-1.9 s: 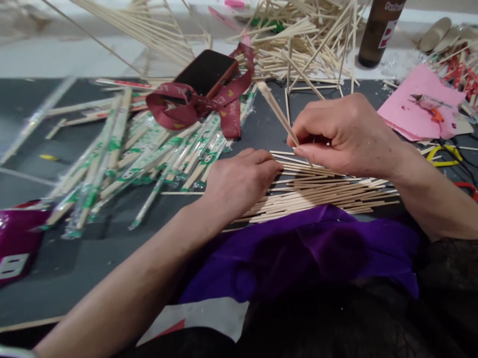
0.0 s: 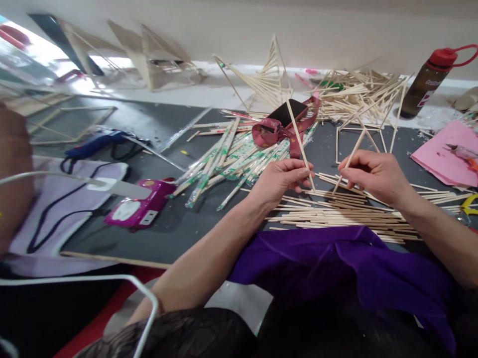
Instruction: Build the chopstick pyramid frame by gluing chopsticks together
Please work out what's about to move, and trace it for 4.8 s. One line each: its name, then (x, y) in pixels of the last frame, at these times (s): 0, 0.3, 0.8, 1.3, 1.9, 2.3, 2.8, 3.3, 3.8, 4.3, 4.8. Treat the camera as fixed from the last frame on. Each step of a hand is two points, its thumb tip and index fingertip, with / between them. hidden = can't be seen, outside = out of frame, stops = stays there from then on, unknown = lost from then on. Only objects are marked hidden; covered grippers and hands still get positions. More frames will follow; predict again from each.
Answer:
wooden chopstick: (349, 161) (336, 155) (314, 153) (343, 154) (349, 164) (349, 167) (349, 170) (333, 160) (308, 141) (308, 144) (306, 147)
wooden chopstick: (300, 145) (306, 136) (310, 138) (346, 211) hidden hidden hidden hidden hidden hidden hidden
wooden chopstick: hidden hidden hidden hidden hidden (333, 207) (292, 137) (260, 118) (304, 129) (307, 134) (303, 137)
left hand: (315, 171)/(311, 167) (318, 169)/(317, 167) (312, 170)/(313, 171) (313, 200)/(318, 202) (305, 187)/(304, 189) (302, 190)/(300, 193) (280, 180)/(279, 179) (281, 159)/(278, 162) (305, 170)/(307, 171) stops
right hand: (340, 170)/(343, 176) (331, 165)/(329, 168) (312, 163)/(307, 166) (345, 165)/(344, 172) (350, 176)/(353, 183) (349, 177)/(351, 184) (346, 180)/(345, 186) (325, 173)/(327, 178) (306, 153)/(302, 159) (306, 157)/(302, 163) (306, 156)/(302, 163)

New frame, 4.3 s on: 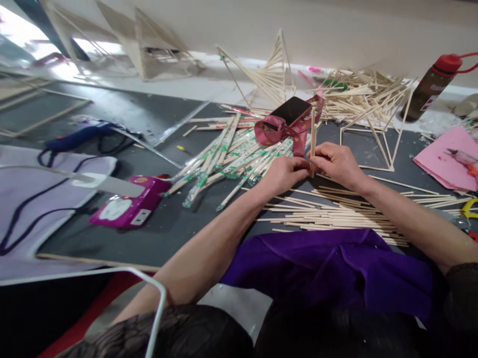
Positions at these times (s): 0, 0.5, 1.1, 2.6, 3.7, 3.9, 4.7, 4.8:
wooden chopstick: (314, 145) (311, 149) (474, 82) (471, 84) (458, 87) (466, 103) (439, 118) (448, 114)
wooden chopstick: (312, 135) (309, 138) (476, 85) hidden hidden hidden hidden hidden
left hand: (308, 173)/(313, 174) (310, 172)/(312, 176) (329, 177)/(325, 173) (361, 211)/(361, 219) (388, 154)/(377, 160) (380, 162)/(374, 166) (376, 166)/(375, 173) (375, 165)/(376, 171)
right hand: (312, 159)/(307, 164) (312, 158)/(307, 165) (414, 126)/(404, 133) (438, 101)/(442, 106) (412, 109)/(410, 119) (412, 127)/(408, 132) (414, 125)/(408, 132) (431, 114)/(424, 124)

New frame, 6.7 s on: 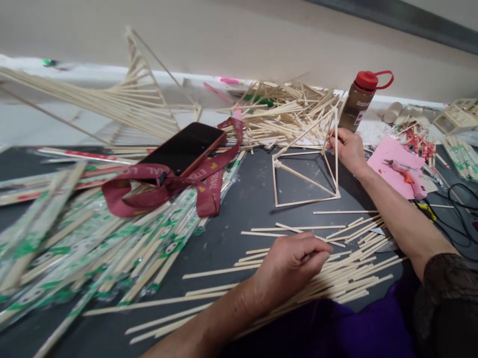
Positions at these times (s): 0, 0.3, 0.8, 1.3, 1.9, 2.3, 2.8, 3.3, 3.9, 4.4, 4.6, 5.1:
wooden chopstick: (334, 124) (328, 131) (327, 131) (325, 130) (328, 126) (328, 128) (331, 126) (371, 111) (326, 270) (394, 250) (380, 271) (356, 304)
scissors with red and yellow handles: (420, 217) (420, 217) (420, 217) (420, 217) (420, 217) (420, 217) (420, 217) (420, 217) (420, 217) (420, 217) (420, 217) (407, 229)
left hand: (322, 250)/(331, 257) (320, 251)/(330, 259) (336, 277)/(328, 288) (302, 56)/(306, 58) (330, 106)/(332, 102) (327, 109)/(330, 110) (329, 103)/(333, 106) (364, 64)/(359, 76) (346, 213)/(359, 224) (404, 258)/(398, 260) (399, 294)/(382, 282) (366, 311)/(371, 320)
right hand: (330, 139)/(326, 141) (329, 140)/(323, 145) (328, 141)/(323, 148) (326, 142)/(320, 149) (325, 142)/(321, 149) (325, 142)/(319, 147) (328, 143)/(323, 141) (383, 93)/(371, 85) (378, 202)/(362, 198) (415, 242)/(399, 231) (434, 232)/(423, 226) (425, 225)/(415, 222)

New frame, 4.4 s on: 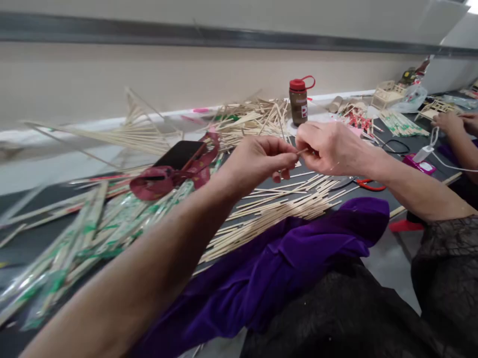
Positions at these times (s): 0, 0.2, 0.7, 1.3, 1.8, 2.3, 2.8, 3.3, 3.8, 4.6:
wooden chopstick: (293, 159) (296, 178) (304, 216) (296, 212) (272, 181) (231, 192) (217, 193) (202, 194) (212, 199) (217, 198)
scissors with red and yellow handles: (360, 182) (360, 182) (358, 181) (359, 163) (349, 126) (316, 152) (263, 178) (265, 193) stops
left hand: (297, 160)/(295, 163) (306, 184)/(302, 186) (310, 217)/(314, 221) (306, 212)/(308, 216) (278, 183)/(276, 184) (238, 189)/(234, 190) (215, 182)/(209, 187) (209, 194)/(208, 195) (217, 202)/(217, 200) (224, 198)/(220, 198)
right hand: (302, 152)/(297, 152) (344, 161)/(342, 162) (366, 172)/(363, 174) (361, 162)/(364, 162) (336, 151)/(321, 143) (297, 180)/(295, 163) (254, 203)/(261, 175) (261, 212)/(251, 182) (260, 219)/(249, 186) (267, 201)/(250, 189)

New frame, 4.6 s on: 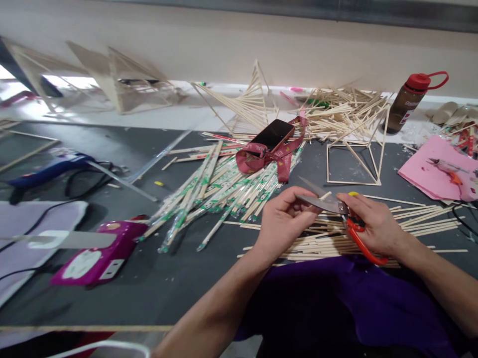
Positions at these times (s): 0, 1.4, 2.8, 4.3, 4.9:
wooden chopstick: (312, 206) (318, 212) (316, 207) (312, 238) (316, 208)
scissors with red and yellow handles: (343, 210) (349, 213) (352, 210) (359, 220) (350, 213)
left hand: (319, 208)/(315, 206) (329, 213)/(318, 218) (326, 211)/(319, 214) (333, 221)/(323, 229) (312, 211)/(318, 216)
right hand: (347, 219)/(335, 200) (354, 220)/(338, 203) (356, 217)/(340, 205) (359, 226)/(339, 212) (345, 230)/(337, 202)

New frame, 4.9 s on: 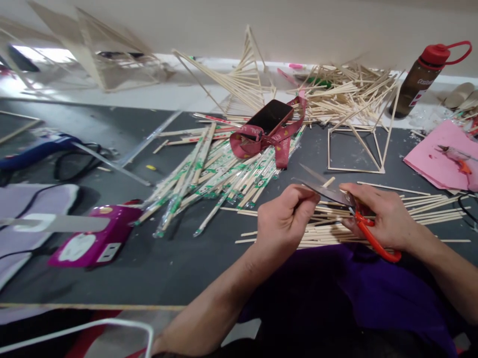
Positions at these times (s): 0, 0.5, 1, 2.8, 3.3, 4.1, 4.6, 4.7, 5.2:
wooden chopstick: (315, 196) (318, 202) (322, 212) (321, 203) (328, 222) (326, 195) (322, 202) (323, 203) (325, 220)
scissors with red and yellow handles: (351, 202) (351, 204) (356, 210) (348, 206) (354, 216) (352, 202) (346, 208) (346, 208) (355, 216)
left hand: (311, 198)/(318, 204) (318, 203)/(323, 206) (337, 212)/(317, 218) (323, 209)/(329, 218) (344, 221)/(335, 238) (319, 204)/(324, 201) (319, 205)/(326, 207) (323, 205)/(326, 212) (338, 222)/(324, 225)
right hand: (345, 218)/(338, 190) (341, 233)/(335, 192) (353, 225)/(336, 200) (336, 237)/(333, 192) (353, 233)/(332, 207) (348, 219)/(338, 187) (343, 228)/(334, 194) (344, 228)/(333, 196) (354, 230)/(335, 205)

